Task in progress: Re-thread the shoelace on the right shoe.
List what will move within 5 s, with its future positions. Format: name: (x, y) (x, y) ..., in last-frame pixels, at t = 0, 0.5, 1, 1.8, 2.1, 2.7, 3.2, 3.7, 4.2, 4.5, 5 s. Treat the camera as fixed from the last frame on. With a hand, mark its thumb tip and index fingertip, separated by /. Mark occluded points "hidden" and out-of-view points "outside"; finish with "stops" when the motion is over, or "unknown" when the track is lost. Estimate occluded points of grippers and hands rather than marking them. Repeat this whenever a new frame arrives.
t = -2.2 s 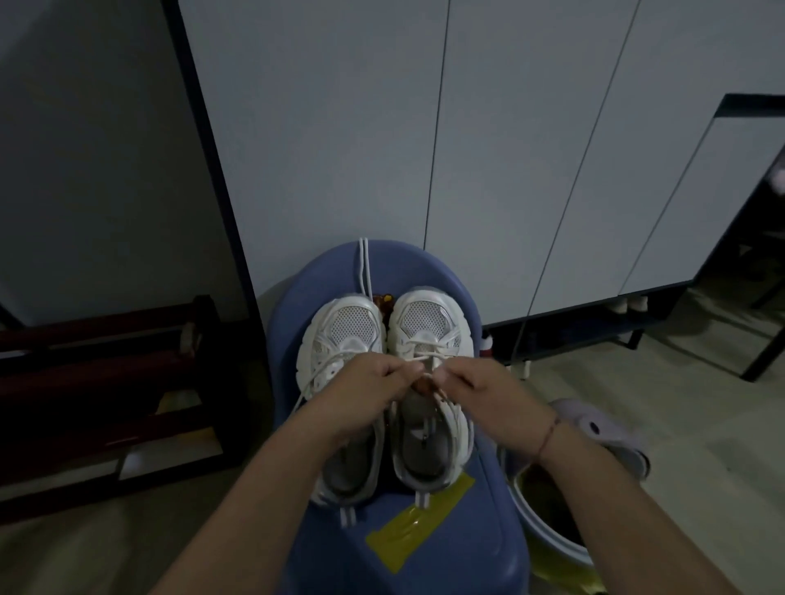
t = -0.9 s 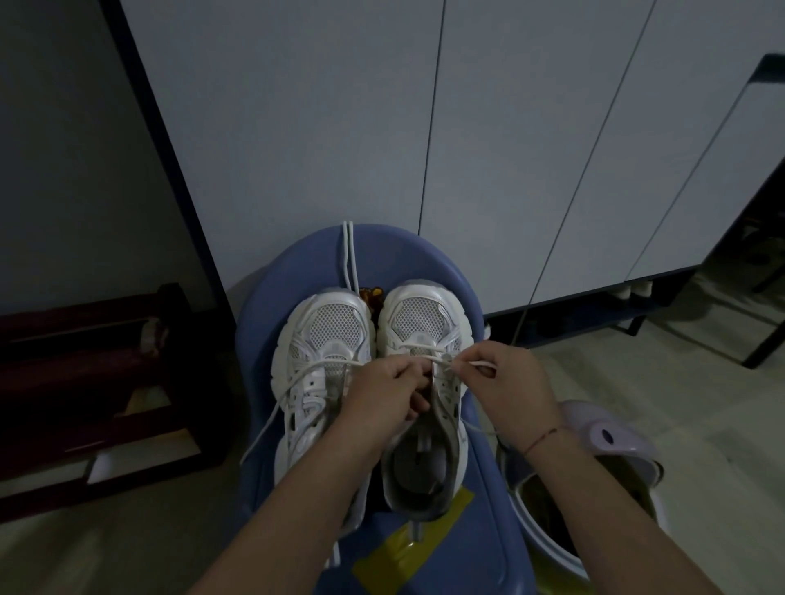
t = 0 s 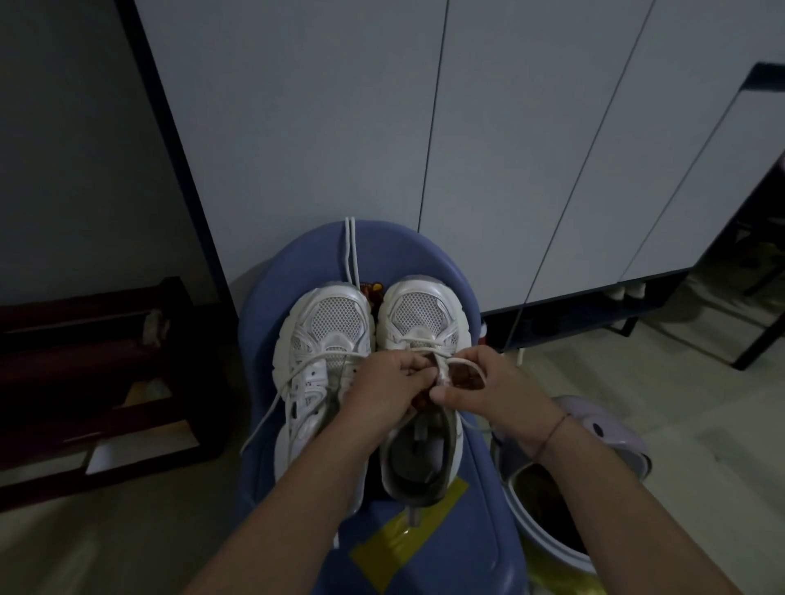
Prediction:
white shoelace: (451, 361) (432, 361) (430, 364) (442, 385) (438, 381) (441, 383) (428, 397) (447, 378) (440, 401) (439, 425) (416, 366)
left hand: (432, 368)/(439, 369) (424, 395)/(431, 413) (414, 374)/(420, 370) (449, 517)/(442, 535) (429, 385)/(431, 395) (440, 393)/(433, 423) (438, 444)/(433, 467) (437, 370)/(452, 392) (448, 452)/(447, 470) (443, 507)/(435, 523) (397, 372)/(402, 348)
right hand: (429, 389)/(445, 366) (445, 386)/(448, 374) (445, 388)/(446, 372) (445, 390)/(447, 373) (447, 388)/(444, 373) (448, 391)/(468, 380) (444, 392)/(448, 392) (448, 391)/(450, 394) (443, 389)/(443, 388) (446, 388)/(446, 386) (438, 389)/(441, 392)

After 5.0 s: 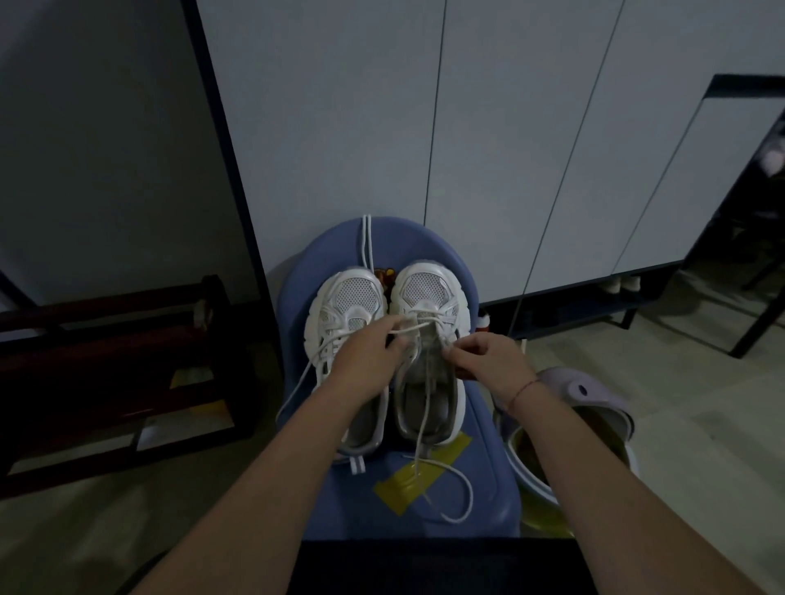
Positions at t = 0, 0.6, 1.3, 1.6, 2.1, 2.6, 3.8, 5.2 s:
white shoelace: (423, 329) (405, 325) (429, 309) (428, 317) (404, 303) (408, 308) (409, 318) (410, 326)
left hand: (408, 333)/(412, 316) (380, 328)/(384, 348) (372, 325)/(384, 344) (380, 343)/(383, 361) (390, 319)/(393, 311) (400, 318)/(398, 310) (401, 336)/(407, 316) (402, 331)/(405, 324)
right hand: (442, 350)/(445, 352) (419, 321)/(418, 326) (487, 283)/(484, 291) (486, 284)/(486, 285) (419, 333)/(412, 345) (416, 335)/(398, 322) (409, 336)/(397, 335) (409, 334)/(401, 344)

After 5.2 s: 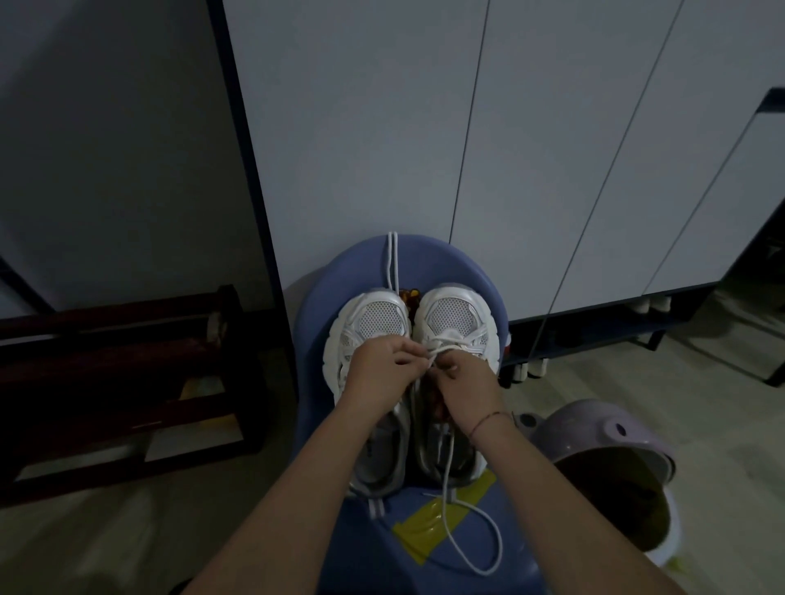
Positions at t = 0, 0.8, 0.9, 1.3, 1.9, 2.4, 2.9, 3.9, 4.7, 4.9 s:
white shoelace: (437, 356) (443, 363) (442, 364) (436, 369) (437, 362) (444, 384) (482, 361) (474, 368) (470, 362) (472, 360)
left hand: (428, 361)/(431, 354) (429, 360)/(425, 352) (428, 361)/(425, 353) (429, 360)/(424, 353) (425, 358)/(422, 352) (429, 358)/(423, 350) (479, 377)/(493, 404) (452, 363)/(471, 386) (453, 369)/(470, 378) (455, 366)/(475, 368)
right hand: (435, 364)/(426, 375) (445, 382)/(435, 368) (442, 372)/(429, 368) (430, 453)/(441, 463) (427, 375)/(423, 389) (444, 429)/(456, 446) (526, 329)/(524, 335) (499, 345)/(490, 346) (476, 359)/(481, 378) (480, 358)/(482, 367)

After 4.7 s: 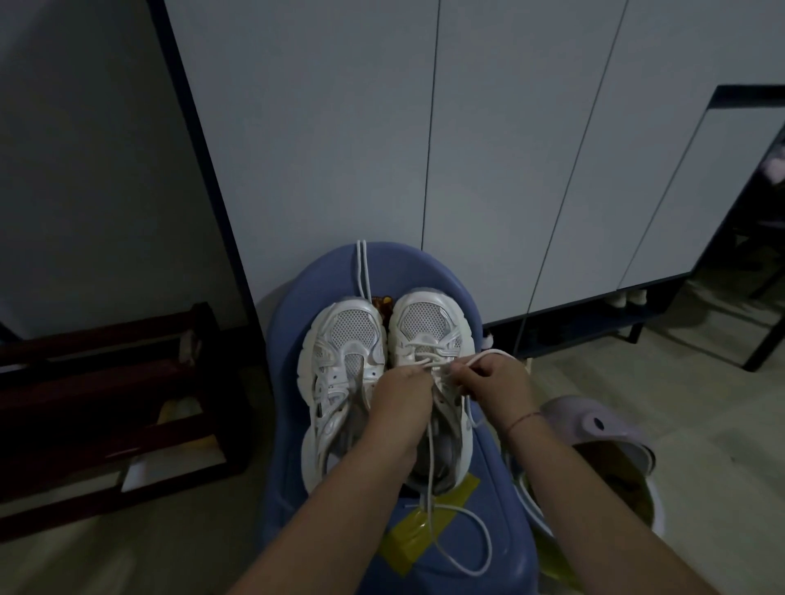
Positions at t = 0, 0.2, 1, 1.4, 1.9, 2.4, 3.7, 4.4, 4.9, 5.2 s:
white shoelace: (444, 366) (446, 364) (448, 368) (455, 374) (452, 367) (441, 390) (450, 407) (449, 408) (457, 410) (455, 411)
left hand: (425, 374)/(442, 382) (427, 371)/(446, 372) (448, 379)/(453, 378) (447, 377)/(453, 376) (450, 381)/(458, 386) (448, 415)/(450, 428) (456, 385)/(472, 400) (452, 378)/(480, 404) (481, 461)/(483, 495) (483, 437)/(494, 471)
right hand: (450, 362)/(455, 381) (454, 362)/(456, 370) (454, 365)/(455, 372) (447, 395)/(449, 382) (459, 386)/(447, 375) (456, 385)/(453, 368) (456, 383)/(450, 372) (457, 384)/(452, 375) (458, 383)/(450, 370) (436, 387)/(455, 413)

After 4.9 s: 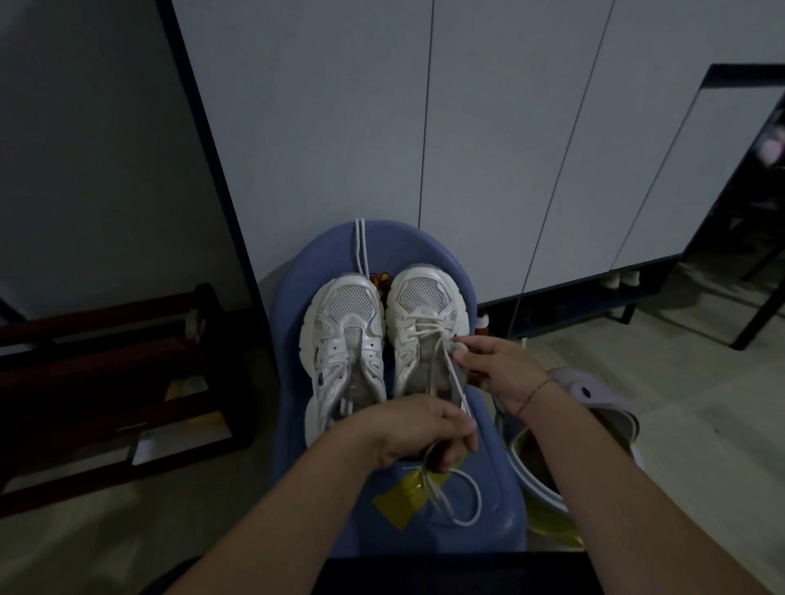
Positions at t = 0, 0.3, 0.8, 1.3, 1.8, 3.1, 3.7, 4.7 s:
white shoelace: (451, 374) (450, 376) (454, 361) (433, 353) (431, 326) (404, 321) (408, 322) (406, 354)
left hand: (473, 420)/(474, 449) (475, 398)/(485, 428) (443, 387)/(445, 396) (393, 315)/(415, 340) (357, 310)/(365, 343) (388, 331)/(392, 331) (395, 338)/(397, 335) (400, 343)/(390, 331)
right hand: (452, 353)/(446, 342) (432, 355)/(450, 380) (500, 352)/(480, 351) (455, 384)/(463, 395) (499, 301)/(497, 310) (414, 355)/(394, 354) (412, 358)/(389, 348) (428, 460)/(433, 470)

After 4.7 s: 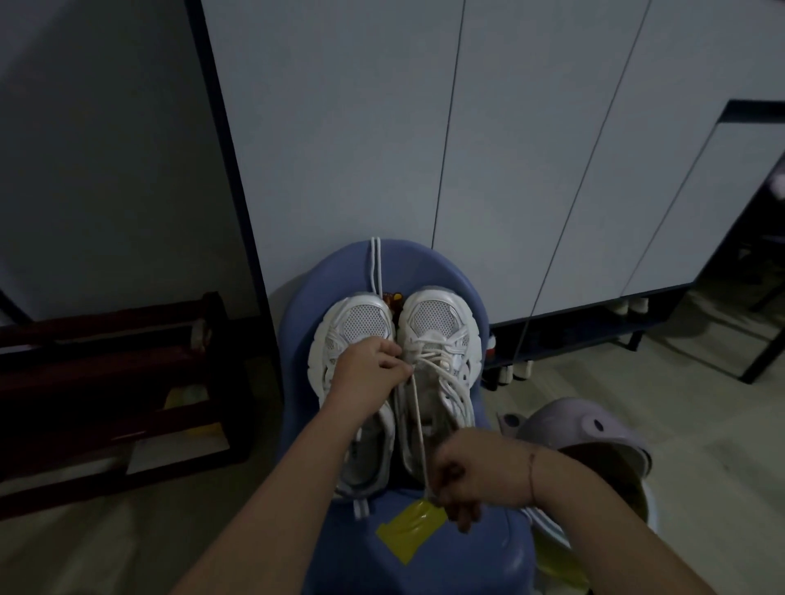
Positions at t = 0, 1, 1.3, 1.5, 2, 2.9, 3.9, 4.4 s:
white shoelace: (420, 380) (419, 367) (420, 362) (418, 362) (416, 376) (457, 372) (448, 382) (434, 362)
left hand: (412, 367)/(402, 354) (410, 371)/(405, 360) (410, 369)/(405, 357) (410, 372)/(405, 357) (411, 369)/(403, 357) (437, 375)/(457, 397) (451, 375)/(449, 390) (420, 367)/(423, 385)
right hand: (439, 494)/(444, 506) (419, 428)/(422, 450) (413, 387)/(404, 407) (414, 378)/(413, 373) (409, 456)/(423, 478) (493, 336)/(482, 341) (453, 382)/(450, 408) (425, 409)/(425, 409)

